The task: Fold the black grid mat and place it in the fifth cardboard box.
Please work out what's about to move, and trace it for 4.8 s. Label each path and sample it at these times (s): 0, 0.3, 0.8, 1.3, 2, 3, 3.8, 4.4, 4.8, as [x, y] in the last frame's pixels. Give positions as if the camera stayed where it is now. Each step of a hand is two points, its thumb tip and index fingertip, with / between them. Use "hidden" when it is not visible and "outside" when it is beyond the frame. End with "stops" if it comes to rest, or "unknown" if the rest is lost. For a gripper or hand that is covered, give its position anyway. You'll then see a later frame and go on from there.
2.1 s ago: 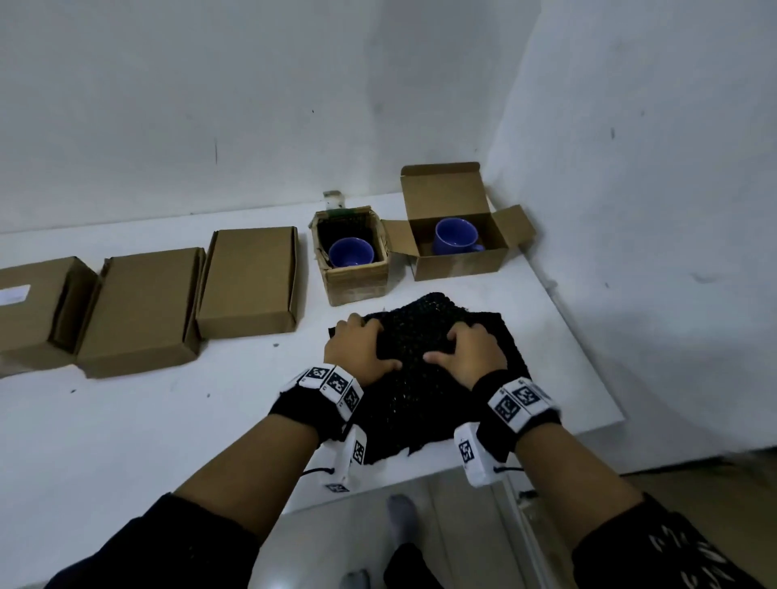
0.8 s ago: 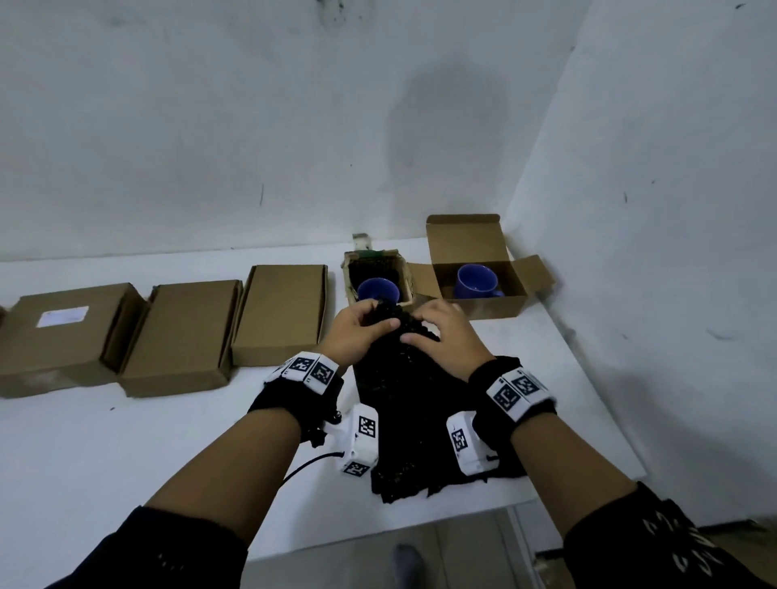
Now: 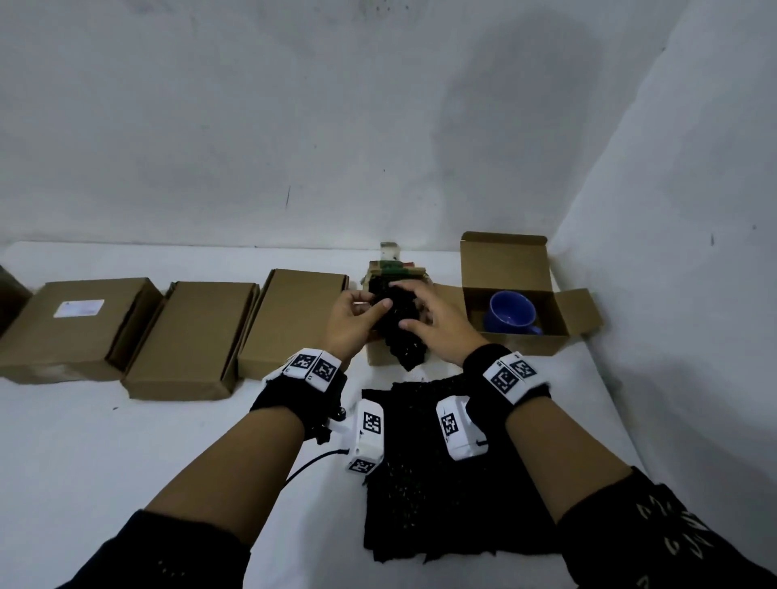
black grid mat: [398, 318] [389, 301] [382, 317] hidden hidden hidden hidden hidden hidden
black grid mat: [443, 476] [443, 476] [443, 476] [443, 476] [443, 476] [463, 456] [436, 409] [421, 381] [418, 337]
left hand: [386, 302]/[375, 300] [361, 322]/[354, 315] [364, 327]/[361, 321] [363, 327]/[359, 322] [365, 327]/[361, 322] [443, 434]/[438, 417] [422, 400]/[417, 354] [397, 348]/[393, 304] [390, 319]/[377, 310]
right hand: [403, 322]/[393, 280] [394, 301]/[399, 278] [380, 317]/[382, 309] [377, 347]/[372, 323] [395, 351]/[374, 330] [468, 467]/[494, 443] [466, 412]/[500, 377] [463, 361]/[464, 327] [453, 316]/[459, 302]

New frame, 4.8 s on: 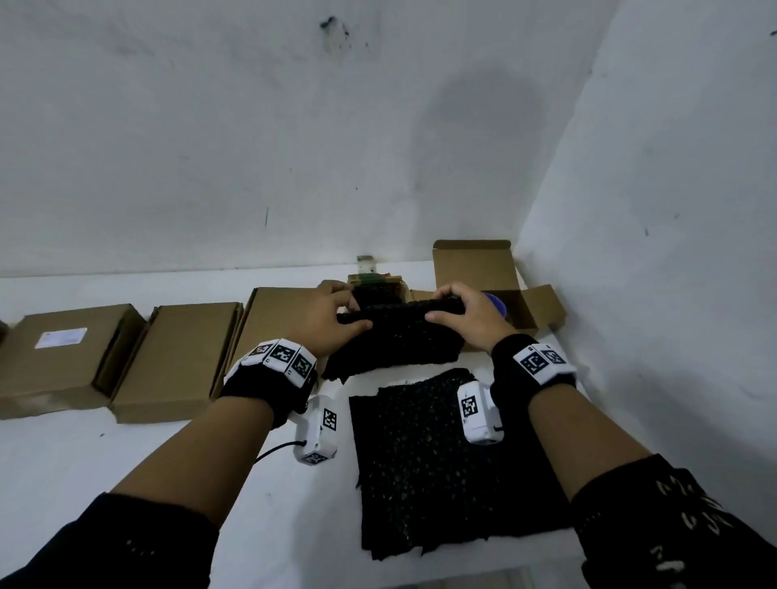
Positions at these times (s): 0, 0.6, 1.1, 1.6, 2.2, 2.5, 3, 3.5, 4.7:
black grid mat: [396, 336] [395, 318] [386, 300] [370, 279] [364, 298] [361, 304] [364, 300] [375, 297] [375, 297]
black grid mat: [437, 468] [437, 468] [437, 468] [437, 468] [437, 468] [437, 468] [437, 468] [437, 468] [447, 441]
left hand: [370, 323]/[357, 315] [400, 295]/[397, 291] [378, 282]/[357, 270] [352, 277]/[335, 269] [354, 302]/[344, 292] [352, 302]/[344, 292] [352, 300]/[344, 291] [351, 324]/[345, 319] [432, 430]/[425, 407]
right hand: [426, 315]/[431, 302] [397, 301]/[393, 287] [382, 293]/[387, 267] [384, 277]/[381, 262] [372, 306]/[375, 298] [369, 317]/[360, 302] [366, 310]/[373, 313] [368, 352]/[358, 332] [454, 453]/[476, 426]

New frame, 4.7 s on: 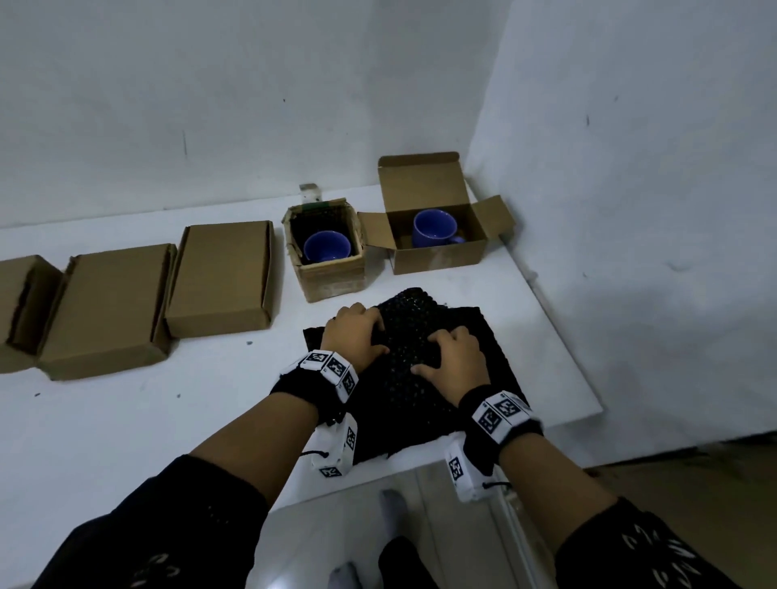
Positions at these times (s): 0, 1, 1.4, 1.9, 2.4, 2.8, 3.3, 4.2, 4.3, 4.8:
black grid mat: [408, 358] [366, 305] [350, 256] [319, 231] [323, 229] [318, 231] [317, 231] [312, 215] [304, 226] [310, 221]
left hand: [388, 346]/[380, 326] [356, 299]/[334, 249] [315, 234]/[317, 242] [312, 239]/[296, 217] [315, 248]/[304, 223] [313, 248]/[309, 238] [310, 262]/[297, 230] [295, 246]/[288, 228] [296, 248]/[290, 227] [297, 241]/[289, 226]
right hand: [411, 363]/[430, 338] [367, 298]/[378, 294] [367, 240]/[382, 216] [329, 227]/[333, 214] [333, 260]/[343, 261] [325, 237]/[331, 223] [335, 251]/[331, 227] [313, 257]/[304, 261] [314, 233]/[299, 228] [323, 227]/[321, 221]

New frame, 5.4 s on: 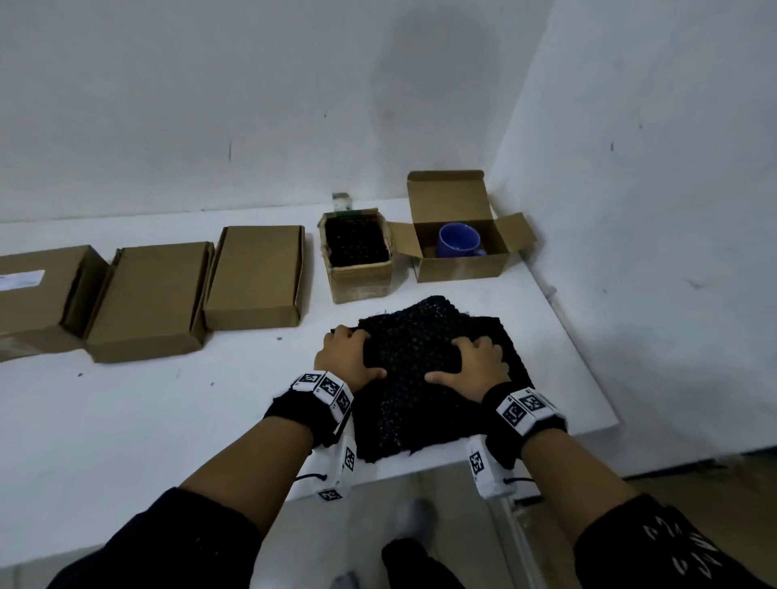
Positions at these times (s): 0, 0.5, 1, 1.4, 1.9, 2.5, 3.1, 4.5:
black grid mat: [415, 367] [418, 368] [412, 363] [407, 327] [392, 304] [370, 296] [375, 256] [355, 237]
left hand: [384, 370]/[366, 333] [393, 344]/[372, 334] [387, 318]/[376, 323] [400, 293]/[417, 294] [384, 306]/[366, 286] [356, 311]/[317, 242] [359, 250]/[350, 234] [348, 254]/[338, 238]
right hand: [426, 374]/[453, 346] [436, 367]/[454, 346] [434, 361]/[454, 338] [436, 302]/[440, 303] [409, 298]/[416, 275] [392, 310]/[395, 261] [382, 228]/[387, 222] [372, 280]/[367, 270]

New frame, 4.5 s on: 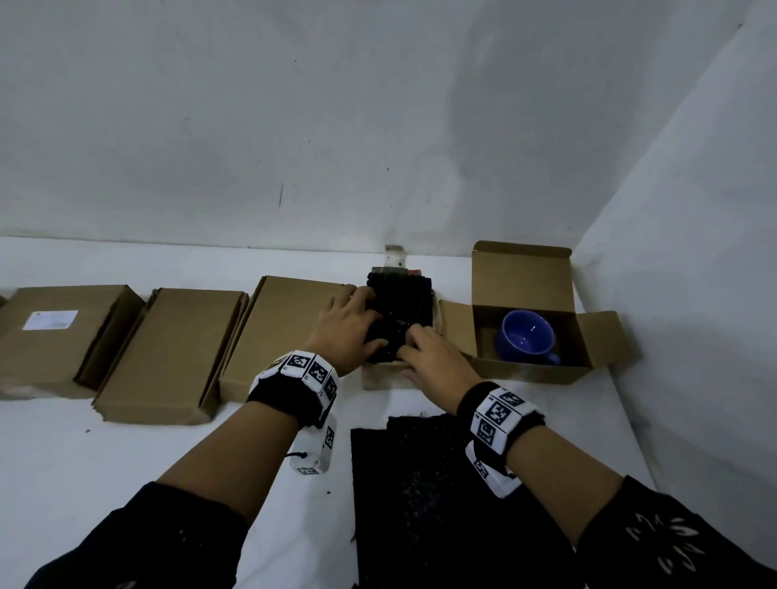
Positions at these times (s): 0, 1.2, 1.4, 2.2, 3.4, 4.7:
small worn cardboard box with taped lid: [399, 340] [399, 340] [399, 340] [399, 340] [398, 320] [346, 375]
left hand: [386, 342]/[378, 316] [386, 349]/[378, 308] [386, 350]/[377, 311] [369, 340]/[359, 303] [341, 253]/[350, 256] [351, 332]/[342, 320]
right hand: [410, 378]/[405, 364] [414, 355]/[406, 307] [414, 353]/[406, 310] [393, 348]/[390, 308] [443, 243]/[428, 254] [406, 337]/[421, 346]

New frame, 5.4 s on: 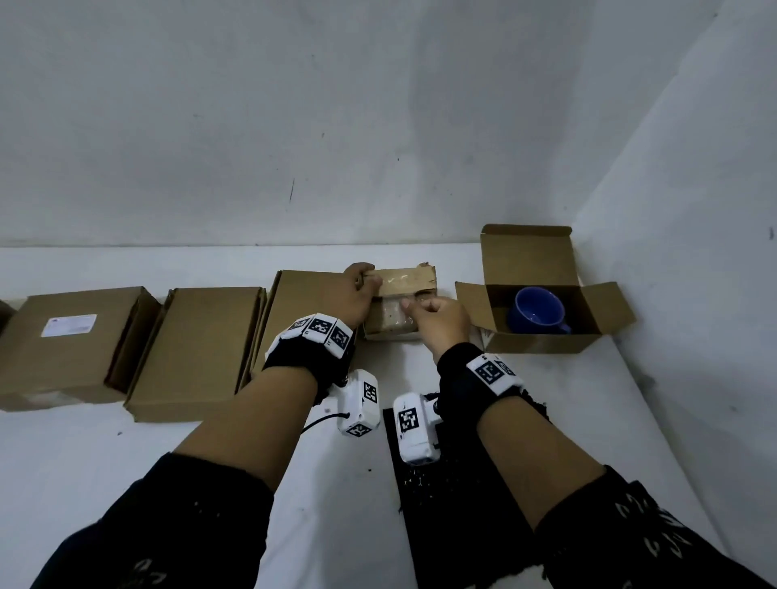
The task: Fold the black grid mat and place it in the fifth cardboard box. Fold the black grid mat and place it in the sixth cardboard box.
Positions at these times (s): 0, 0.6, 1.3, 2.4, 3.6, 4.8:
black grid mat: [467, 492] [467, 492] [467, 492] [467, 492] [467, 492] [471, 446]
small worn cardboard box with taped lid: [399, 304] [399, 306] [399, 306] [398, 301] [398, 318] [393, 326]
left hand: [376, 276]/[372, 268] [375, 279]/[373, 273] [374, 279]/[371, 275] [373, 270]/[370, 267] [374, 295]/[371, 285] [455, 435]/[441, 410]
right hand: [402, 300]/[408, 319] [401, 318]/[417, 333] [401, 320]/[431, 308] [378, 313]/[416, 294] [406, 332]/[435, 275] [505, 445]/[516, 439]

